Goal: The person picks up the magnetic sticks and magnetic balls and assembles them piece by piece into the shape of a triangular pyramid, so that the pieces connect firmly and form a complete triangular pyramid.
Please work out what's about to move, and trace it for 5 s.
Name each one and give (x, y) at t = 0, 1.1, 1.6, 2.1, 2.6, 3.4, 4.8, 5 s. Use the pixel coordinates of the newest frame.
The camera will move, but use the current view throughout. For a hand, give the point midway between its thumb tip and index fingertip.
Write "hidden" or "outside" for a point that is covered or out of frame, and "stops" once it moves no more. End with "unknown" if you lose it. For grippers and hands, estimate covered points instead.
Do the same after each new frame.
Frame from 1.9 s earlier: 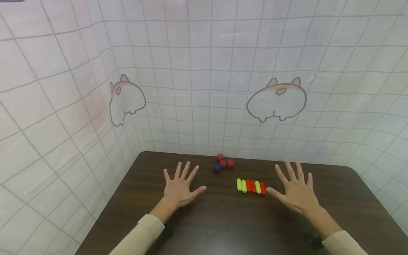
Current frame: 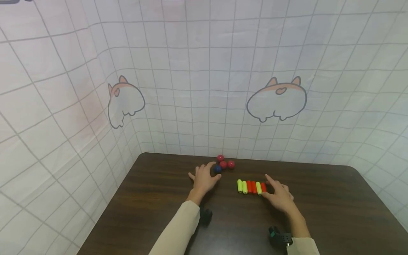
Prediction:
blue magnetic ball: (218, 169) (219, 170) (216, 172) (213, 178) (213, 185) (215, 186) (223, 189) (222, 189)
red magnetic stick: (264, 188) (266, 187) (268, 187) (270, 186) (262, 187) (240, 190) (234, 191) (233, 191)
left hand: (217, 167) (218, 168) (215, 170) (213, 176) (213, 183) (216, 185) (223, 188) (223, 188)
right hand: (261, 182) (264, 185) (265, 185) (267, 184) (259, 185) (239, 188) (234, 190) (233, 190)

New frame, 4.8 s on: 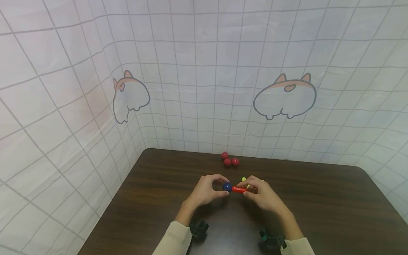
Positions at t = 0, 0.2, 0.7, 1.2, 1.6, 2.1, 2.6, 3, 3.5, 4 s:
blue magnetic ball: (228, 187) (227, 187) (221, 188) (212, 189) stops
red magnetic stick: (239, 190) (238, 189) (232, 189) (223, 191) stops
left hand: (228, 186) (228, 186) (223, 187) (215, 188) stops
right hand: (238, 188) (238, 188) (240, 184) (258, 178) (261, 174) (243, 165) (237, 160) (234, 160) (233, 161) (239, 164)

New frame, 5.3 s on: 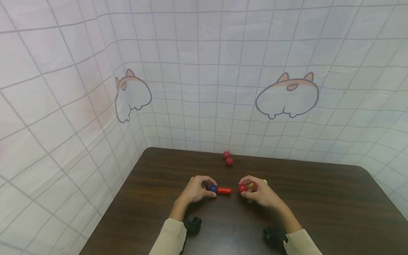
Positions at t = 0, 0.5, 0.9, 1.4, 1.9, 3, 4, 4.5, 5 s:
blue magnetic ball: (214, 188) (215, 189) (215, 189) (214, 191) (213, 191) hidden (213, 200) stops
red magnetic ball: (243, 188) (239, 190) (238, 191) (237, 193) (236, 194) (227, 182) (225, 182) stops
right hand: (238, 187) (235, 189) (234, 190) (234, 191) (234, 191) (264, 174) (263, 182) (265, 182) (270, 182)

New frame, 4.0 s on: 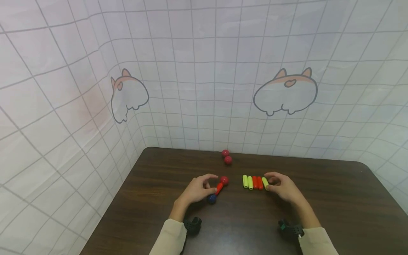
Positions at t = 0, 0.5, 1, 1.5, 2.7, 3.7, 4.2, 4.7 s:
blue magnetic ball: (212, 199) (212, 201) (211, 202) (212, 202) (213, 202) (216, 205) (217, 207) (219, 207)
yellow magnetic stick: (265, 183) (267, 182) (271, 182) (269, 179) (244, 185) (235, 191) stops
left hand: (216, 181) (218, 182) (218, 183) (218, 183) (219, 183) (222, 185) stops
right hand: (262, 180) (265, 180) (269, 180) (266, 177) (243, 182) (235, 188) stops

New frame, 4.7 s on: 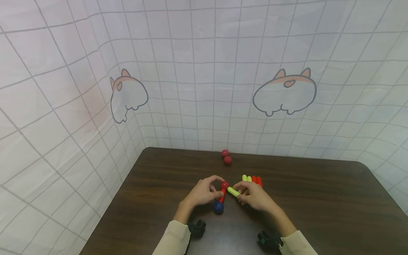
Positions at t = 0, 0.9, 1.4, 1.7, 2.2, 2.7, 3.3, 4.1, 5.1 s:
blue magnetic ball: (219, 208) (225, 215) (228, 214) (232, 214) (236, 214) (234, 209) stops
red magnetic stick: (222, 196) (223, 201) (225, 201) (227, 201) (228, 203) (225, 200) stops
red magnetic ball: (224, 186) (223, 190) (222, 189) (222, 190) (222, 192) (217, 190) stops
yellow magnetic stick: (233, 192) (233, 193) (233, 194) (233, 193) (233, 194) (228, 189) stops
right hand: (233, 190) (234, 192) (233, 193) (234, 191) (235, 190) (241, 183) (245, 176) (230, 160) (227, 164)

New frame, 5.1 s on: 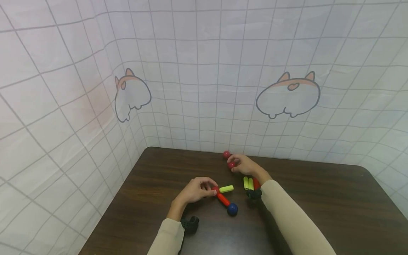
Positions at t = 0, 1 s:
red magnetic ball: (231, 166) (245, 175)
right hand: (228, 165) (241, 175)

